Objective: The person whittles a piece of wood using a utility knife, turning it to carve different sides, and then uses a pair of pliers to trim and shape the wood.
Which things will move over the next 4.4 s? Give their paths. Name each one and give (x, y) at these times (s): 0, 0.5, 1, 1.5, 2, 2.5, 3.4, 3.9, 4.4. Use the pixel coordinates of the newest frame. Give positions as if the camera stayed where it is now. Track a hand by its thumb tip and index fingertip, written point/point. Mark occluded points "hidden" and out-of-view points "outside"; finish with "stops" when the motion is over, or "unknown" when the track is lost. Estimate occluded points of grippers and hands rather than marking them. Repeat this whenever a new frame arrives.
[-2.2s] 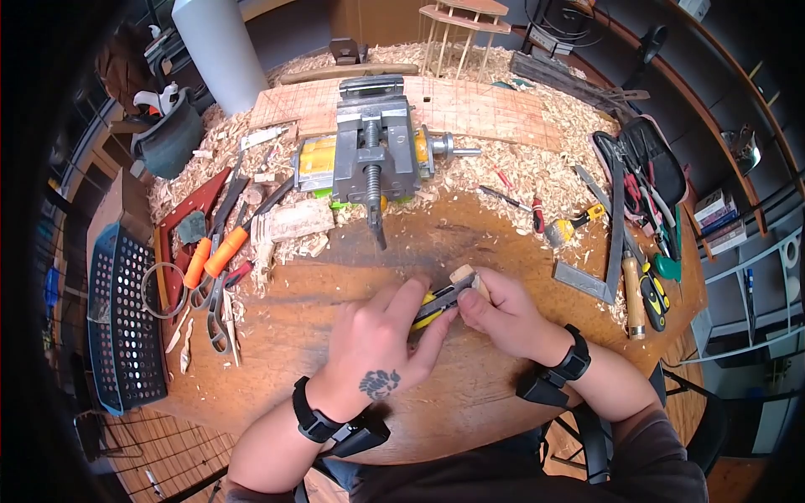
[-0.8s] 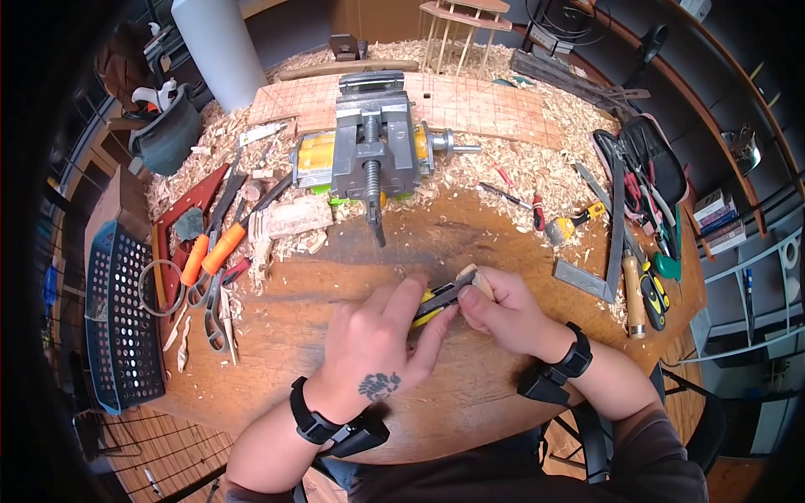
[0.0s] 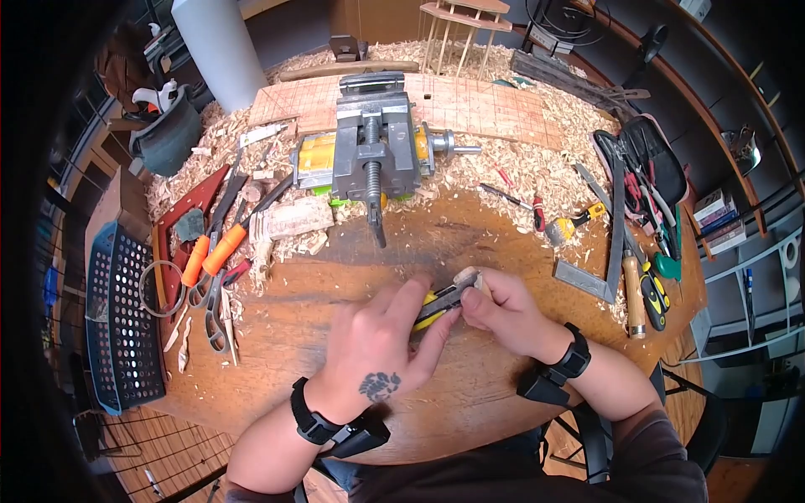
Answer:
yellow utility knife: (428, 308) (429, 308) (428, 308) (428, 304) (408, 284) (415, 301) (422, 278) (419, 271) (417, 267)
small piece of wood: (475, 283) (477, 284) (477, 281) (483, 284) (468, 279) (492, 252) (550, 222) (546, 223) (506, 249)
left hand: (446, 315)/(428, 285) (447, 314)/(429, 285) (439, 316)/(424, 290) (440, 311)/(423, 284) (418, 292)/(395, 273) (392, 280)/(397, 266) (416, 296)/(410, 280) (406, 297)/(403, 279) (414, 288)/(413, 260)
right hand: (458, 295)/(449, 309) (455, 295)/(444, 304) (459, 294)/(447, 304) (457, 295)/(449, 308) (452, 285)/(447, 275) (478, 254)/(467, 252) (548, 220)/(525, 227) (543, 221)/(519, 229) (520, 228)/(479, 248)

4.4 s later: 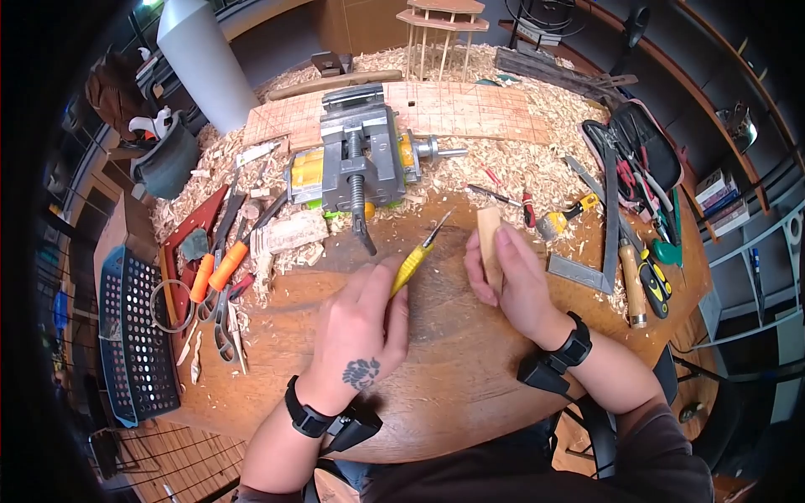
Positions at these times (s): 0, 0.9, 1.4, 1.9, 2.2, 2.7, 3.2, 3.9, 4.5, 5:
yellow utility knife: (405, 272) (423, 293) (426, 292) (419, 288) (424, 291) (424, 294) (424, 291) (424, 291) (408, 286) (423, 295)
small piece of wood: (491, 248) (460, 263) (465, 262) (456, 259) (455, 261) (452, 262) (451, 261) (452, 262) (460, 268) (458, 259)
left hand: (403, 292)/(401, 265) (434, 305)/(417, 270) (433, 307)/(414, 270) (428, 303)/(409, 266) (429, 307)/(412, 271) (431, 309)/(412, 272) (429, 308)/(408, 272) (427, 306)/(407, 271) (420, 298)/(395, 268) (430, 309)/(409, 277)
right hand: (502, 227)/(465, 249) (474, 269)/(440, 269) (464, 269)/(448, 280) (467, 262)/(432, 274) (467, 264)/(431, 272) (461, 271)/(437, 273) (458, 269)/(453, 280) (456, 267)/(456, 290) (470, 253)/(441, 278) (461, 267)/(444, 277)

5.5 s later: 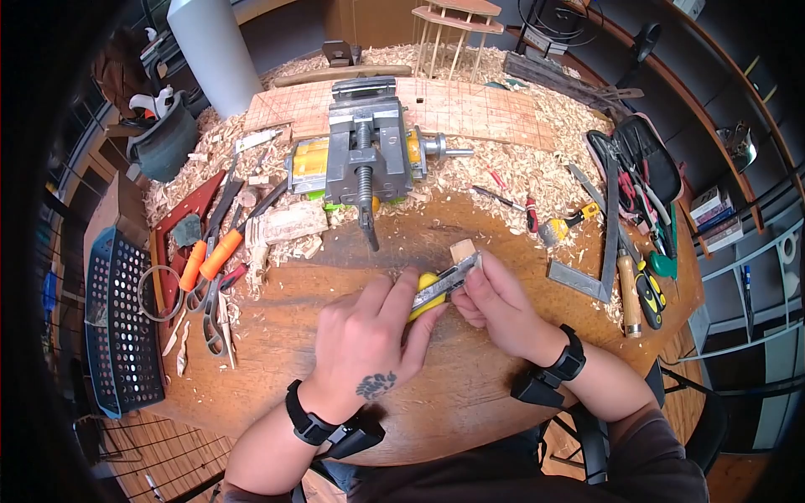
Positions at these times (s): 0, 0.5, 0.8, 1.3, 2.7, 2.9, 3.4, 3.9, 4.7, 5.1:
right hand: (468, 267)/(445, 280) (462, 272)/(447, 282) (458, 273)/(450, 282) (468, 268)/(445, 275) (466, 275)/(448, 284) (469, 272)/(448, 291) (464, 278)/(443, 285) (458, 274)/(448, 286) (462, 270)/(462, 294) (470, 266)/(436, 266)

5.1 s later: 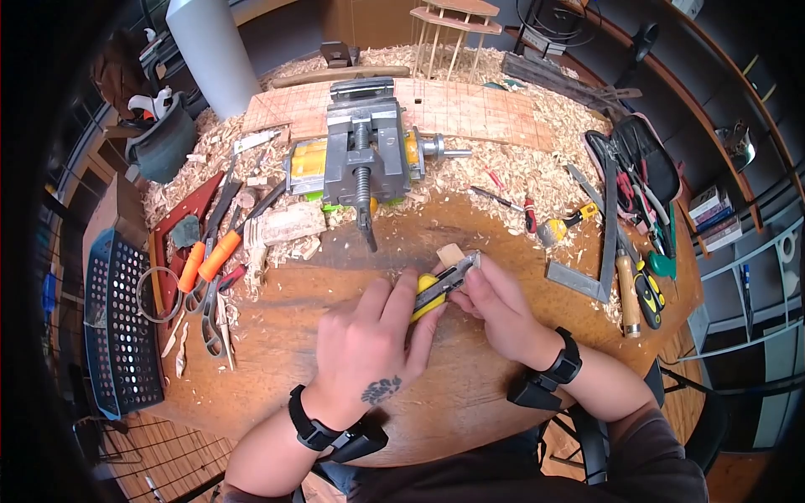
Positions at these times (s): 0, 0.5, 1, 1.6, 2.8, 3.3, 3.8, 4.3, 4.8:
yellow utility knife: (428, 294) (426, 290) (425, 289) (428, 297) (427, 296) (429, 298) (425, 296) (427, 299) (396, 276)
small piece of wood: (454, 260) (453, 259) (470, 255) (462, 263) (475, 264) (467, 260) (484, 270) (467, 262) (470, 265)
left hand: (429, 310)/(410, 271) (432, 307)/(410, 272) (431, 305)/(407, 271) (432, 311)/(413, 274) (429, 312)/(410, 274) (430, 314)/(412, 276) (430, 312)/(410, 275) (434, 315)/(416, 277) (411, 290)/(387, 262)
right hand: (468, 267)/(434, 266) (457, 270)/(449, 283) (454, 269)/(459, 294) (467, 273)/(444, 280) (462, 276)/(456, 298) (468, 272)/(450, 288) (467, 274)/(462, 300) (472, 271)/(464, 300) (483, 253)/(445, 268)

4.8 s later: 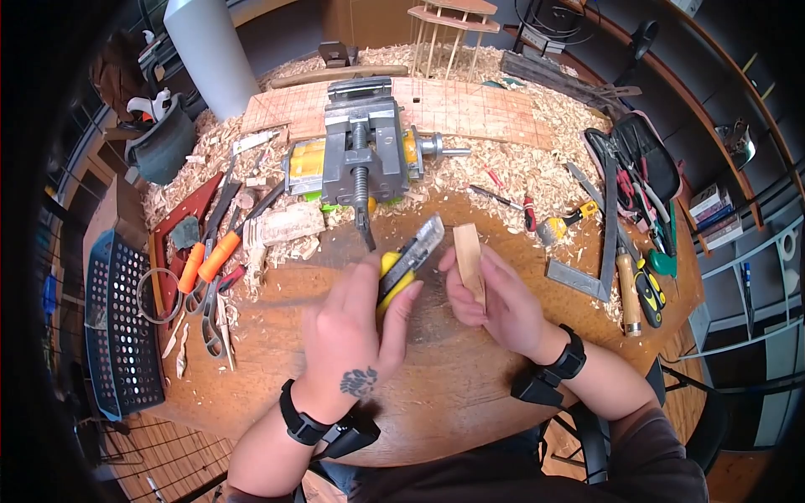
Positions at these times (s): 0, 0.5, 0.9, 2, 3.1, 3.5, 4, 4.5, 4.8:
yellow utility knife: (395, 275) (390, 273) (407, 283) (424, 299) (428, 296) (425, 296) (423, 300) (426, 294) (423, 301)
left hand: (409, 290)/(385, 261) (408, 282)/(382, 275) (420, 300)/(398, 269) (434, 316)/(415, 276) (429, 310)/(409, 270) (432, 313)/(413, 272) (432, 318)/(416, 277) (431, 309)/(410, 266) (431, 318)/(415, 274)
right hand: (482, 252)/(443, 267) (467, 259)/(438, 250) (460, 271)/(444, 241) (450, 291)/(446, 265) (451, 284)/(448, 283) (462, 281)/(443, 273) (457, 288)/(441, 279) (451, 280)/(432, 285) (462, 282)/(439, 285)

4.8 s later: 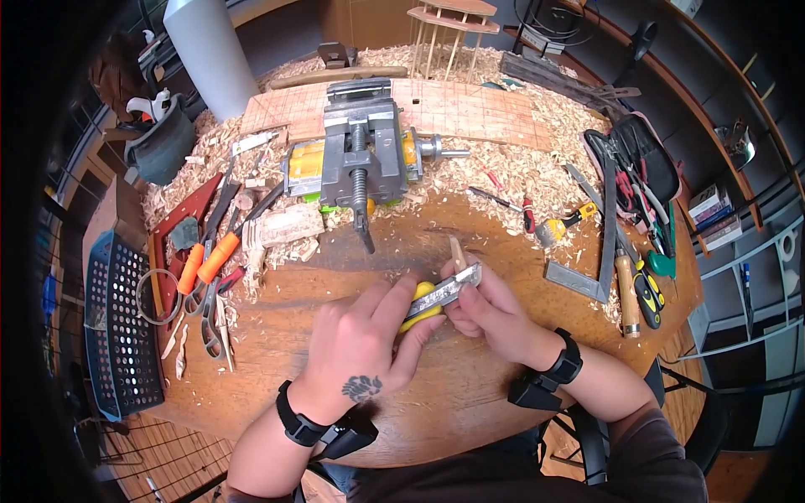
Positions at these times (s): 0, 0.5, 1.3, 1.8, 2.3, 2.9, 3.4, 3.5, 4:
yellow utility knife: (421, 303) (423, 300) (424, 297) (427, 306) (426, 303) (418, 290) (393, 279) (404, 287) (427, 304)
small piece of wood: (459, 259) (458, 260) (461, 256) (466, 261) (463, 261) (475, 273) (458, 256) (466, 255) (469, 258)
left hand: (430, 320)/(413, 277) (429, 317)/(410, 274) (427, 314)/(408, 272) (432, 323)/(417, 280) (430, 319)/(414, 276) (422, 306)/(399, 265) (408, 295)/(382, 258) (416, 303)/(393, 266) (433, 321)/(415, 281)
right hand: (461, 284)/(437, 287) (455, 285)/(440, 294) (457, 280)/(442, 281) (459, 288)/(444, 259) (457, 290)/(435, 273) (454, 284)/(443, 293) (458, 265)/(434, 259) (464, 266)/(440, 252) (458, 291)/(436, 266)

